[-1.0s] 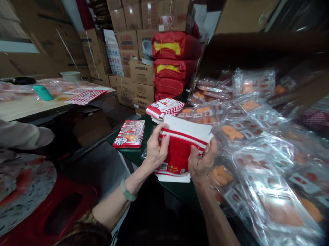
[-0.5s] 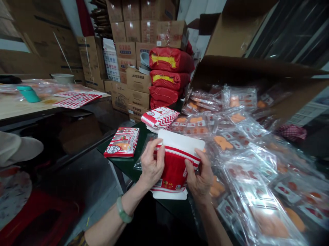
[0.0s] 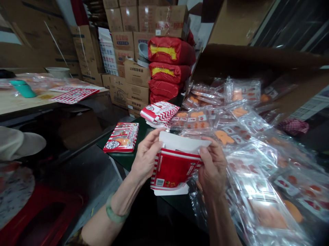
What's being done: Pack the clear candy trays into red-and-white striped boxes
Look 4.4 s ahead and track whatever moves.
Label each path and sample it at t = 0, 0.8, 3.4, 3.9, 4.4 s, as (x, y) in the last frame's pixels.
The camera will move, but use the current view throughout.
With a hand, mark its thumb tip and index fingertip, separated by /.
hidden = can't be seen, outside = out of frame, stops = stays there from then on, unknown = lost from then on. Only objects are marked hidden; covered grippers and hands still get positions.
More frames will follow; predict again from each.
left hand: (165, 142)/(163, 133) (172, 147)/(170, 138) unknown
right hand: (202, 149)/(206, 142) (199, 153)/(194, 155) unknown

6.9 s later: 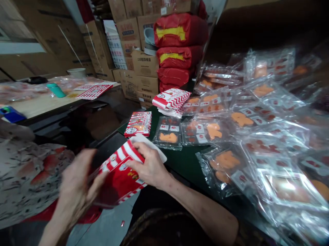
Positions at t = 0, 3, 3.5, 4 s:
red-and-white striped box: (123, 174) (182, 139) (194, 143) (185, 140)
clear candy tray: (169, 133) hidden hidden (229, 106)
left hand: (105, 173)/(97, 156) (163, 129)/(165, 131) (179, 132)/(180, 132) (168, 130)/(171, 131)

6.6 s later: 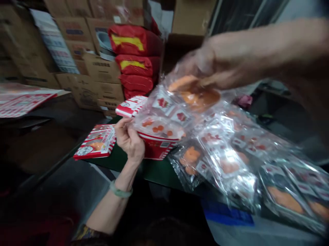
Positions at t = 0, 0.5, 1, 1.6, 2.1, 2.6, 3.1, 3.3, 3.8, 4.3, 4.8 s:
clear candy tray: hidden hidden (162, 105) hidden hidden hidden hidden hidden hidden hidden (153, 134)
left hand: (132, 128)/(132, 121) (131, 128)/(136, 125) (131, 127)/(138, 128) (143, 130)/(141, 126) (142, 126)/(143, 127) (140, 126)/(144, 130) (140, 127)/(142, 122) (138, 130)/(132, 124) (140, 126)/(145, 126) (141, 127)/(142, 128) (133, 125)/(129, 123)

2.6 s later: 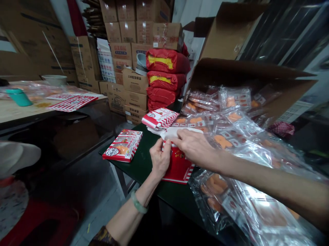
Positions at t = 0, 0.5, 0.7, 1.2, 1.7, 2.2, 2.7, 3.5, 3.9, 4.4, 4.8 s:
red-and-white striped box: (178, 164) (179, 163) (180, 164) (181, 160) (183, 158) (179, 161) (176, 161) (176, 164) (177, 164) (176, 160) (174, 160)
left hand: (169, 140)/(170, 144) (169, 141)/(170, 136) (165, 143)/(160, 136) (168, 140)/(173, 141) (169, 141)/(170, 142) (163, 138)/(159, 135) (160, 141)/(162, 141) (171, 145)/(169, 149) (166, 149)/(170, 146) (171, 152)/(170, 143) (173, 152)/(167, 142)
right hand: (182, 143)/(175, 144) (183, 151)/(173, 147) (174, 152)/(172, 148) (182, 153)/(181, 151) (194, 154)/(190, 145) (199, 153)/(193, 141) (198, 150)/(198, 150) (189, 152)/(189, 153) (201, 153)/(193, 150) (188, 156)/(192, 151) (189, 154)/(193, 146)

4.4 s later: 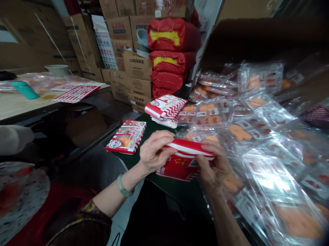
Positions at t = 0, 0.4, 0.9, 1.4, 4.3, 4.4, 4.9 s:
red-and-white striped box: (182, 160) (180, 159) (177, 158) (175, 159) (195, 159) (196, 159) (193, 153)
left hand: (176, 150)/(174, 140) (179, 150)/(170, 138) (182, 154)/(172, 143) (181, 153)/(171, 141) (189, 155)/(189, 154) (189, 156)/(190, 155) (190, 162)/(192, 160)
right hand: (198, 154)/(202, 149) (198, 150)/(204, 142) (189, 155)/(195, 140) (186, 147)/(187, 144) (291, 196)/(291, 165) (271, 186)/(271, 158) (200, 156)/(215, 159)

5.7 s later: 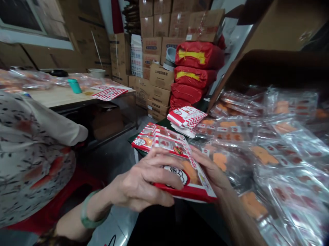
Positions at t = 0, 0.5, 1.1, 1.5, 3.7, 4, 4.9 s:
red-and-white striped box: (180, 164) (148, 133) (147, 137) (146, 139) (153, 143) stops
red-and-white striped box: (144, 138) (144, 138) (157, 142) (157, 142) (169, 149) stops
left hand: (165, 205)/(170, 211) (148, 129)/(145, 124) (146, 131)/(141, 130) (144, 134)/(139, 129) (150, 139)/(152, 139) stops
right hand: (194, 151)/(185, 145) (150, 131)/(156, 127) (156, 138)/(160, 138) (158, 136)/(159, 138) (165, 150)/(171, 142) (168, 144)/(167, 147) (168, 148)/(170, 153)

